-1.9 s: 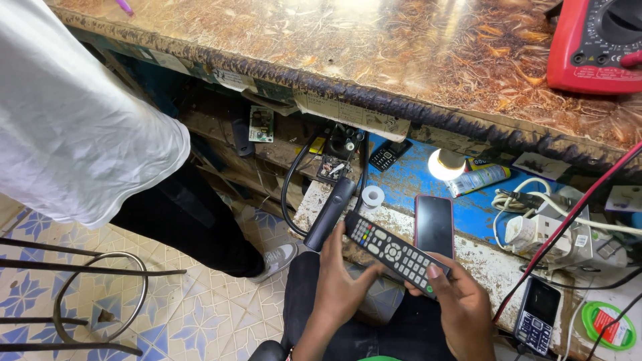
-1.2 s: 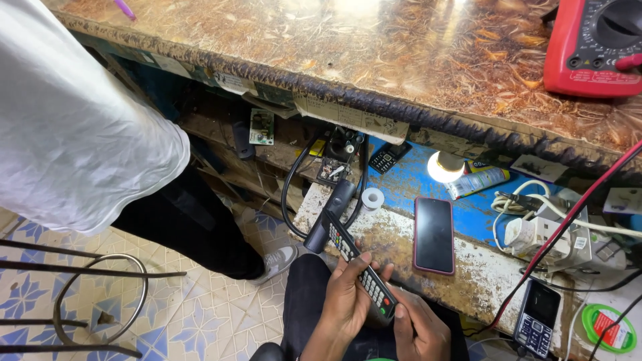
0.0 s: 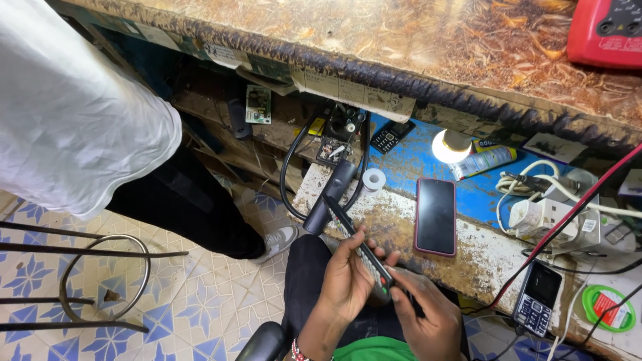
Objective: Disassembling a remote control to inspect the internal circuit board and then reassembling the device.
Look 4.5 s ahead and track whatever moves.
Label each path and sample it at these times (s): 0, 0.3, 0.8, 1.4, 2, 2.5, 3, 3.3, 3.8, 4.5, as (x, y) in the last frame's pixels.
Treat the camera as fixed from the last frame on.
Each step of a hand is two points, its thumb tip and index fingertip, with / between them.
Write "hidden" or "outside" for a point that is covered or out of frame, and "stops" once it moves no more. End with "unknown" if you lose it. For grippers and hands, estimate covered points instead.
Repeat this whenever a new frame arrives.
black remote control body: (358, 245) (361, 245) (361, 242) (363, 242) (352, 231) (348, 234) (341, 224) (343, 227) (349, 232) (342, 240)
left hand: (361, 235)/(365, 231) (360, 239)/(378, 235) (359, 235)/(377, 232) (363, 238)/(378, 232) (354, 230)/(369, 224) (355, 232)/(361, 224) (359, 235)/(350, 213) (361, 238)/(335, 216) (378, 260)/(357, 226) (365, 262)/(356, 226)
right hand: (394, 291)/(392, 269) (395, 297)/(394, 273) (399, 302)/(394, 280) (404, 297)/(401, 277) (431, 293)/(431, 272) (407, 294)/(412, 283) (401, 287)/(402, 280) (395, 288)/(394, 279) (400, 297)/(399, 285) (388, 303)/(386, 291)

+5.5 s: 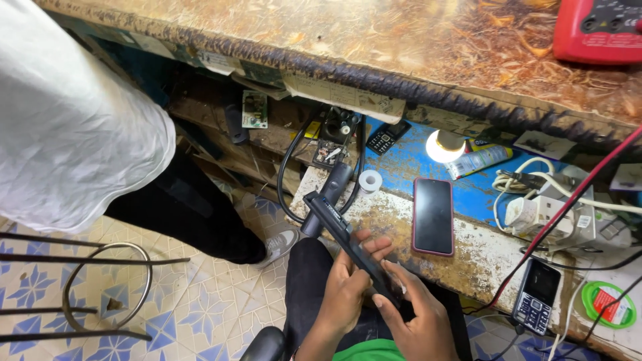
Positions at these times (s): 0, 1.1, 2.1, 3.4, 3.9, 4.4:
black remote control body: (351, 248) (352, 261) (352, 271) (360, 278) (362, 265) (375, 261)
left hand: (370, 268)/(370, 233) (342, 251)/(308, 201) (325, 245)/(316, 218) (315, 241)/(331, 231) (340, 237)/(349, 227) (363, 250)/(372, 245)
right hand: (378, 297)/(386, 264) (376, 302)/(383, 272) (373, 311)/(379, 284) (379, 315)/(383, 282) (383, 304)/(384, 283) (401, 286)/(389, 280)

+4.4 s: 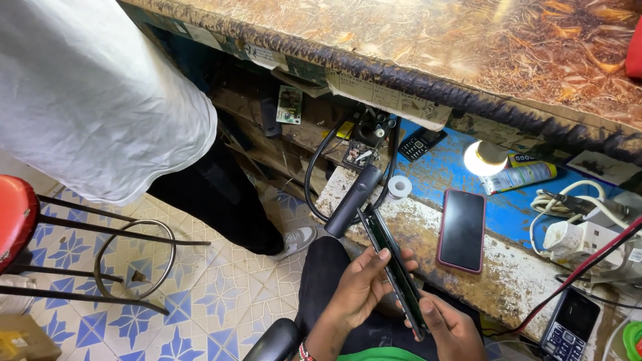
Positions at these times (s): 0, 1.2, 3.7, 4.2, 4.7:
black remote control body: (398, 267) (403, 261) hidden (410, 289) (383, 266)
remote front cover with rubber keypad: (387, 273) (371, 270) (413, 223) stops
long green circuit board: hidden (402, 263) hidden (410, 287) (384, 263)
right hand: (423, 295)/(410, 288) (416, 303)/(415, 289) (467, 333)/(452, 346) (456, 277)/(452, 264) (463, 280)/(460, 268)

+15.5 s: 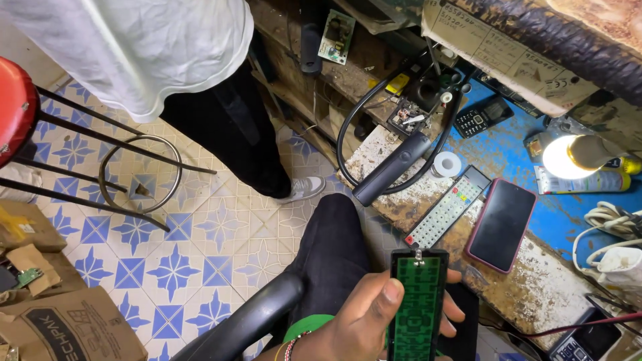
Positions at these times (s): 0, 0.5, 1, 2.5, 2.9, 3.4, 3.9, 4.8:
black remote control body: (418, 309) (407, 314) (415, 284) (432, 276) (430, 275) (458, 328) (455, 323) outside
long green circuit board: (418, 311) (407, 317) (415, 282) (432, 272) (430, 272) (459, 329) (467, 333) hidden
left hand: (392, 279)/(450, 268) (407, 294)/(409, 242) (424, 267)/(430, 242) (435, 297)/(459, 279) (435, 298)/(459, 280) (429, 308)/(476, 341) (435, 314)/outside (419, 356)/(476, 355)

